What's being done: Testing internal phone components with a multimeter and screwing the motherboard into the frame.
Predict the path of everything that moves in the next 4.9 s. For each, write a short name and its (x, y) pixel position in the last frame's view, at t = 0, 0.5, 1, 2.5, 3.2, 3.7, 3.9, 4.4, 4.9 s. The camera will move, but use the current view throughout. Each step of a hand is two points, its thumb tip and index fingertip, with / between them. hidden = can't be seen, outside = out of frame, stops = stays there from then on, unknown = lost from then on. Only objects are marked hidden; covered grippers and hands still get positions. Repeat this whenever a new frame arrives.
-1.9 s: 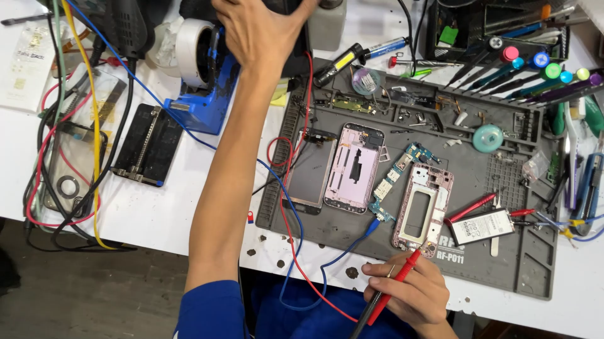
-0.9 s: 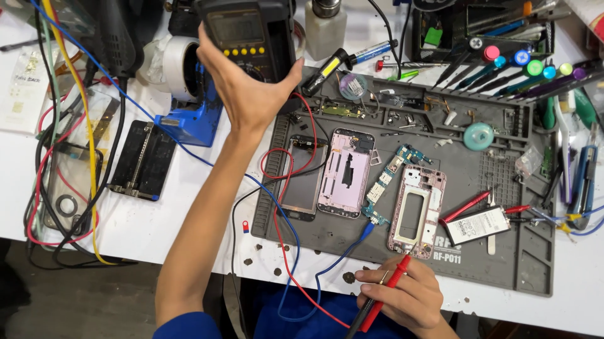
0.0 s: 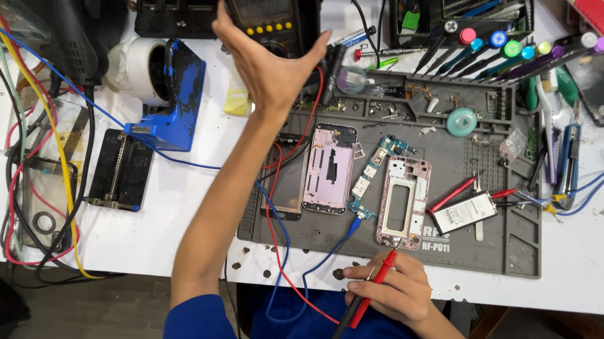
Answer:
black digital multimeter: (269, 28) (278, 34) (284, 64) stops
red multimeter probe: (375, 287) (370, 285) (372, 277) (417, 260) (434, 234) (425, 227) (422, 222) stops
black multimeter probe: (351, 310) (345, 312) (343, 302) (320, 206) (332, 211) (333, 228) (335, 232) (337, 234) (333, 238)
small black flashlight: (331, 75) (349, 80) stops
left hand: (327, 33)/(220, 8) (334, 42)/(233, 11) (279, 48)/(196, 12) (338, 209)/(340, 206) (360, 214)/(361, 207) (360, 217)/(357, 210) (362, 218)/(356, 213) stops
right hand: (347, 296)/(351, 283) (341, 292)/(348, 281) (343, 278)/(349, 272) (396, 232)/(384, 228) (396, 219)/(392, 215) (385, 215)/(382, 211) (384, 211)/(380, 209) stops

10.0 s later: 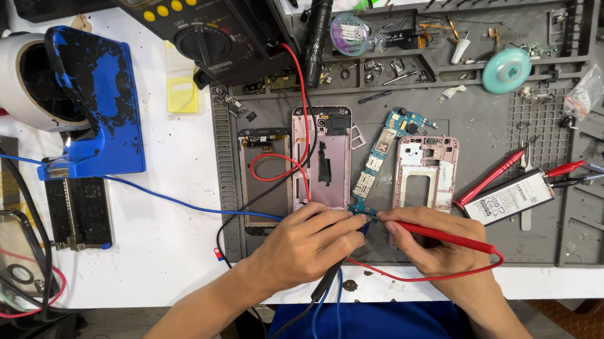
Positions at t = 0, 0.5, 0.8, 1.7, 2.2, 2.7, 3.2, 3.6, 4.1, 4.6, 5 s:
red multimeter probe: (444, 236) (443, 236) (442, 237) (443, 238) (441, 236) (441, 236) (440, 236) (445, 237) (445, 238) (470, 300) outside
black multimeter probe: (328, 278) (328, 278) (328, 278) (329, 276) (328, 276) (329, 276) (327, 275) (328, 275) (331, 274) outside outside
left hand: (355, 236)/(354, 238) (356, 236)/(353, 238) (356, 237)/(355, 239) (357, 237)/(356, 238) (357, 237)/(356, 238) (357, 237)/(356, 237) (358, 236)/(354, 238) (350, 232)/(351, 238) (348, 236)/(350, 242) (322, 274)/(329, 286) outside
right hand: (392, 225)/(383, 217) (392, 224)/(382, 218) (391, 225)/(383, 217) (391, 224)/(383, 221) (391, 223)/(383, 220) (390, 224)/(383, 220) (390, 225)/(383, 220) (393, 223)/(383, 219) (391, 225)/(383, 220) (433, 257)/(431, 249) outside/(309, 333)

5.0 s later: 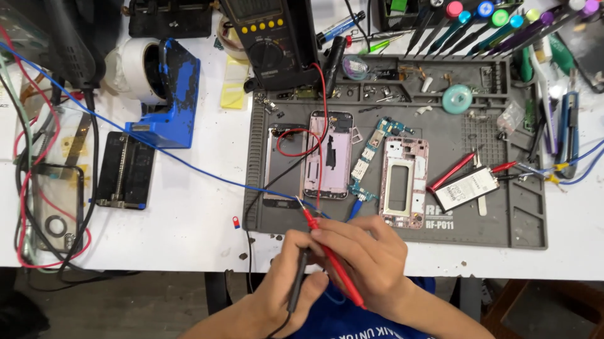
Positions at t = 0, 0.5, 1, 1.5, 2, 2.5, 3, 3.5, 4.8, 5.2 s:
red multimeter probe: (332, 256) (401, 252) (406, 220) (410, 222) (413, 220) (466, 207) (466, 228) (443, 174) (415, 143) (425, 151)
black multimeter probe: (298, 279) (328, 194) (348, 151) (339, 162) (371, 178) (336, 165) (304, 156) (334, 138) (334, 124) (337, 148)
teal phone motherboard: (370, 153) (370, 153) (372, 144) (364, 141) (388, 156) (384, 149) (384, 149) (384, 149) (378, 160) (381, 153)
left hand: (321, 275)/(320, 253) (348, 192)/(343, 189) (366, 167)/(353, 153) (362, 162)/(344, 166) (391, 188)/(379, 183) (325, 174)/(358, 141) (330, 145)/(339, 136) (357, 136)/(364, 132) (362, 159)/(351, 155) (377, 192)/(362, 186)
right hand: (320, 252)/(318, 231) (392, 240)/(381, 237) (374, 213)/(397, 214) (380, 209)/(400, 216) (392, 211)/(403, 216) (461, 196)/(463, 172) (429, 214)/(413, 206) (418, 153)/(405, 151) (377, 152)/(404, 132) (393, 148)/(413, 145)

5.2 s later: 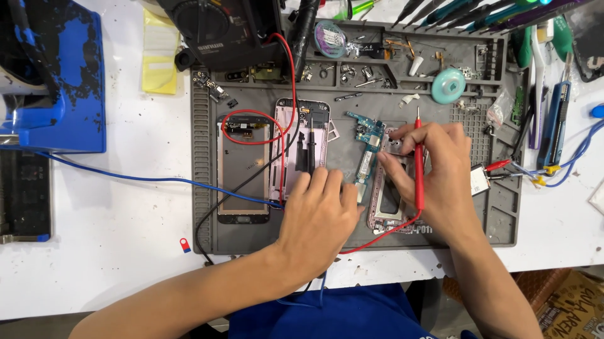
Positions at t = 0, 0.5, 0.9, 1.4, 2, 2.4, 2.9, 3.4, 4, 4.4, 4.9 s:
red multimeter probe: (419, 163) (418, 189) (427, 193) (426, 189) (429, 185) (429, 189) (437, 186) (435, 188) (430, 188) stops
black multimeter probe: (311, 153) (318, 201) stops
teal phone motherboard: (366, 162) (382, 163) (388, 166) (391, 161) (394, 161) (391, 163) (400, 158) (397, 160) stops
left hand: (359, 202)/(342, 199) (370, 213)/(351, 208) (383, 142)/(373, 121) (391, 126)/(382, 116) (367, 116)/(375, 111) (386, 125)/(382, 123) (364, 122)/(368, 117) (382, 134)/(392, 122) (384, 118)/(383, 115) (376, 120)/(380, 120) (374, 120)/(381, 115)
right hand: (380, 156)/(405, 155) (377, 176)/(403, 180) (382, 175)/(415, 183) (380, 172)/(408, 184) (383, 170)/(408, 179) (381, 175)/(408, 184) (391, 169)/(417, 180) (387, 173)/(414, 181) (385, 171)/(409, 180) (378, 173)/(403, 181) (384, 173)/(406, 179)

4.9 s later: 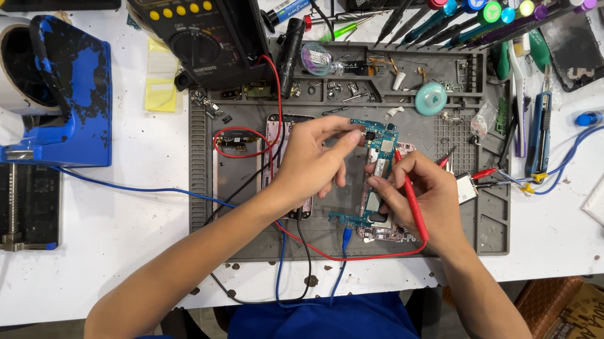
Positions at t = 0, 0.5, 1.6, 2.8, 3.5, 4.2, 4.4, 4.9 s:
red multimeter probe: (412, 198) (415, 199) (433, 196) (443, 199) (450, 196) (484, 208) (475, 209) (469, 205)
teal phone motherboard: (378, 171) (380, 171) (400, 167) (409, 166) (420, 161) (452, 167) (443, 169) (436, 169)
left hand: (355, 133)/(363, 128) (354, 131)/(362, 129) (361, 171)/(358, 123) (365, 146)/(370, 141) (387, 194)/(380, 140) (399, 198)/(410, 135) (384, 177)/(388, 134) (381, 142)/(380, 143)
right hand: (370, 183)/(391, 188) (372, 183)/(392, 189) (390, 178)/(415, 188) (395, 178)/(423, 191) (409, 172)/(437, 185) (438, 181)/(470, 198) (430, 183)/(462, 199) (424, 180)/(457, 198)

